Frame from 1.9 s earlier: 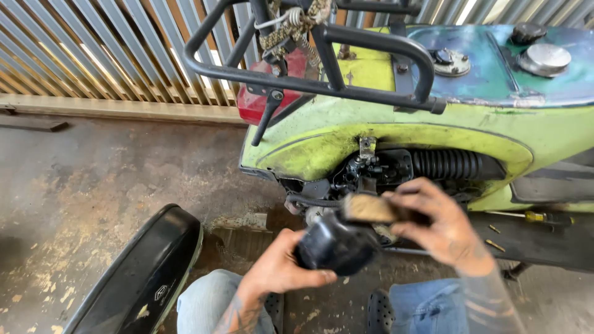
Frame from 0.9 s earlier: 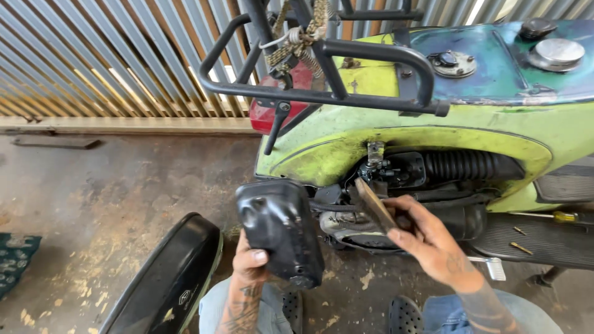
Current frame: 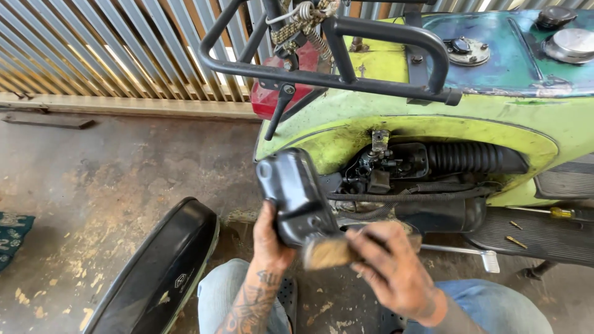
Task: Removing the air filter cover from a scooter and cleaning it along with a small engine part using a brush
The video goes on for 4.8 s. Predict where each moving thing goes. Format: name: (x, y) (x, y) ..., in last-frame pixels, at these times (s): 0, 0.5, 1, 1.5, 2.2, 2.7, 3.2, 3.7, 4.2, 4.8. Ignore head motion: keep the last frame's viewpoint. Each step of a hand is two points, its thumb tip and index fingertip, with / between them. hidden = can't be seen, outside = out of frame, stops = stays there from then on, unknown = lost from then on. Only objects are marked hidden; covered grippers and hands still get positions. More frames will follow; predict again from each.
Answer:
black air filter cover: (296, 199) (306, 212) (289, 199) (253, 187) (251, 189) (268, 189) (223, 190) (268, 189) (244, 187) (246, 188)
wooden-handled brush: (358, 249) (376, 224) (371, 240) (326, 253) (333, 241) (338, 224) (329, 251) (326, 219) (342, 247) (341, 255)
left hand: (271, 204)/(288, 183) (273, 205)/(293, 197) (258, 195)/(278, 185) (225, 189)/(241, 173) (235, 203)/(245, 177) (247, 205)/(252, 182) (190, 196)/(205, 179) (233, 193)/(250, 174) (210, 195)/(229, 179) (210, 198)/(229, 181)
right hand: (354, 256)/(352, 229) (365, 243)/(363, 219) (371, 252)/(359, 232) (327, 264)/(334, 237) (330, 245)/(325, 219) (334, 238)/(332, 210) (328, 265)/(323, 242) (321, 237)/(323, 202) (341, 261)/(338, 226) (341, 269)/(339, 229)

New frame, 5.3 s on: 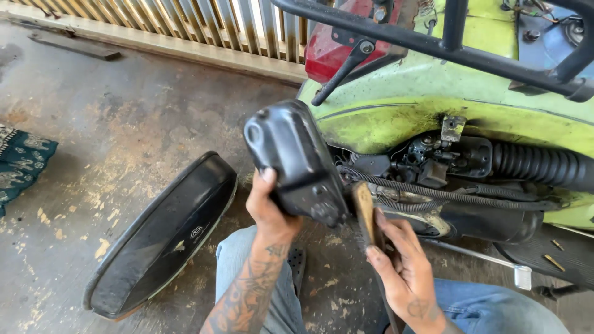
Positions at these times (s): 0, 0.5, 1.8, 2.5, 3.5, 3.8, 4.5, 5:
black air filter cover: (295, 161) (351, 195) (403, 238) (310, 175) (337, 199) (334, 196) (335, 195) (350, 213)
wooden-handled brush: (375, 243) (407, 214) (445, 205) (406, 208) (406, 213) (406, 209) (483, 203) (400, 245)
left hand: (282, 178)/(299, 152) (331, 204)/(339, 176) (386, 257)/(390, 234) (296, 183)/(291, 165) (303, 181)/(325, 177) (302, 182)/(324, 177) (311, 190)/(328, 173) (318, 210)/(335, 198)
right hand: (372, 243)/(376, 208) (405, 224)/(403, 184) (445, 221)/(439, 191) (401, 222)/(405, 196) (400, 236)/(395, 208) (398, 235)/(395, 206) (489, 212)/(486, 179) (391, 252)/(388, 215)

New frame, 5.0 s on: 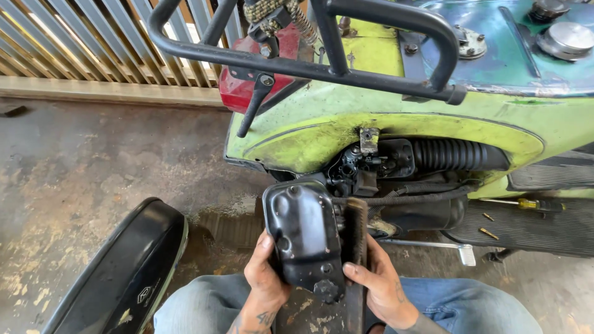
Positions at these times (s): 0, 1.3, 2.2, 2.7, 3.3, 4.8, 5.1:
black air filter cover: (304, 236) (284, 234) (295, 253) (304, 270) (308, 278) (306, 257) (279, 245)
wooden-handled brush: (355, 260) (374, 268) (402, 248) (398, 245) (390, 257) (403, 278) (393, 289)
left hand: (271, 240)/(289, 222) (256, 242)/(275, 226) (273, 236)/(293, 229) (288, 242)/(305, 238) (288, 237)/(309, 250) (278, 231)/(304, 233) (242, 245)/(268, 219)
right hand: (347, 270)/(341, 231) (370, 285)/(355, 248) (373, 260)/(358, 244) (375, 262)/(359, 237) (370, 267)/(357, 245) (381, 279)/(367, 244) (381, 304)/(360, 271)

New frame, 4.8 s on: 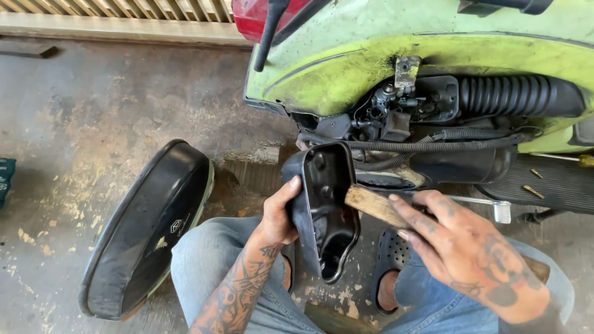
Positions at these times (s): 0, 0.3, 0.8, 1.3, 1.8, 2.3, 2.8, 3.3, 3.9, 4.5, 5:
black air filter cover: (323, 208) (295, 194) (278, 198) (283, 195) (276, 193) (280, 190) (283, 194) (317, 208) (316, 216) (316, 235) (320, 231)
wooden-handled brush: (432, 229) (419, 241) (418, 226) (413, 220) (430, 198) (433, 192) (427, 196) (406, 224) (433, 206) (413, 222) (456, 182)
left hand: (294, 180)/(322, 184) (255, 193)/(283, 167) (234, 196)/(244, 186) (231, 194)/(240, 186) (223, 189)/(235, 184) (224, 184)/(241, 170) (226, 186)/(243, 171) (293, 210)/(311, 181) (297, 195)/(315, 184) (305, 202)/(318, 199) (304, 199)/(318, 198)
right hand: (406, 230)/(393, 193) (404, 255)/(382, 221) (413, 244)/(402, 201) (406, 245)/(400, 201) (418, 216)/(426, 175) (423, 206)/(431, 169) (418, 209)/(424, 174) (380, 255)/(350, 239) (399, 229)/(374, 210) (386, 231)/(366, 210) (414, 203)/(401, 173)

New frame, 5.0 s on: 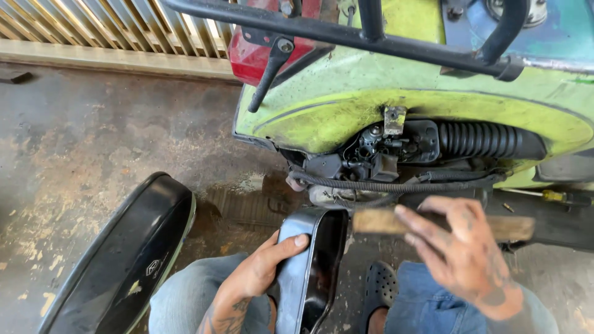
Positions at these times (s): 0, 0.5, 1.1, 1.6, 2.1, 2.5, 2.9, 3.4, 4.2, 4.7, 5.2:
black air filter cover: (312, 269) (310, 267) (318, 273) (308, 268) (316, 274) (322, 283) (315, 268) (303, 257) (279, 232) (287, 237) (303, 241)
wooden-handled brush: (442, 225) (420, 221) (430, 209) (418, 249) (421, 243) (434, 240) (425, 267) (414, 263) (388, 277) (382, 271) (398, 245)
left hand: (297, 237)/(310, 235) (294, 238)/(307, 234) (301, 242)/(315, 247) (293, 231)/(310, 236) (296, 231)/(313, 246) (311, 233)/(331, 246) (299, 229)/(316, 236) (285, 226)/(306, 229) (246, 243)/(260, 205) (261, 251)/(273, 208) (294, 262)/(288, 189)
right hand: (404, 243)/(390, 214) (392, 242)/(378, 217) (387, 224)/(374, 218) (392, 264)/(371, 238) (388, 261)/(367, 236) (395, 256)/(369, 229) (391, 275)/(374, 249) (382, 274)/(369, 246) (371, 287)/(353, 264) (364, 275)/(358, 261) (371, 260)/(360, 237)

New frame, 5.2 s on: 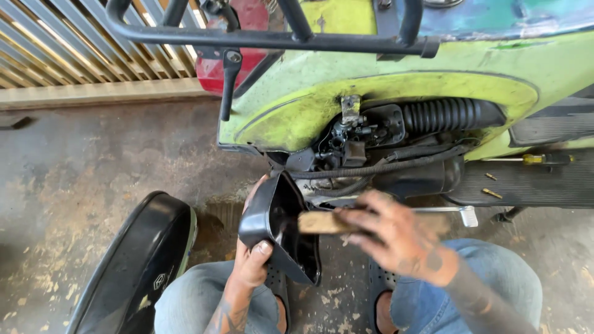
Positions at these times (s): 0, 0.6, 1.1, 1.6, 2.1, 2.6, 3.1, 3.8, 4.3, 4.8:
black air filter cover: (280, 227) (259, 220) (282, 245) (280, 254) (269, 244) (303, 259) (302, 261) (260, 217) (273, 231) (305, 255)
wooden-handled brush: (373, 223) (374, 211) (377, 205) (376, 204) (355, 232) (367, 218) (396, 213) (344, 248) (355, 235) (380, 213)
left hand: (271, 246)/(264, 182) (233, 236)/(241, 216) (260, 233)/(273, 218) (262, 229)/(281, 222) (247, 215)/(271, 212) (282, 224)/(306, 232) (281, 217)/(302, 230) (241, 232)/(245, 210) (240, 221)/(263, 208) (276, 219)/(303, 229)
right hand: (350, 240)/(337, 219) (348, 230)/(335, 212) (350, 222)/(333, 214) (352, 220)/(335, 208) (340, 243)/(323, 225) (351, 222)/(331, 215) (376, 229)/(351, 206) (337, 258)/(319, 238) (341, 240)/(318, 230) (363, 217)/(341, 207)

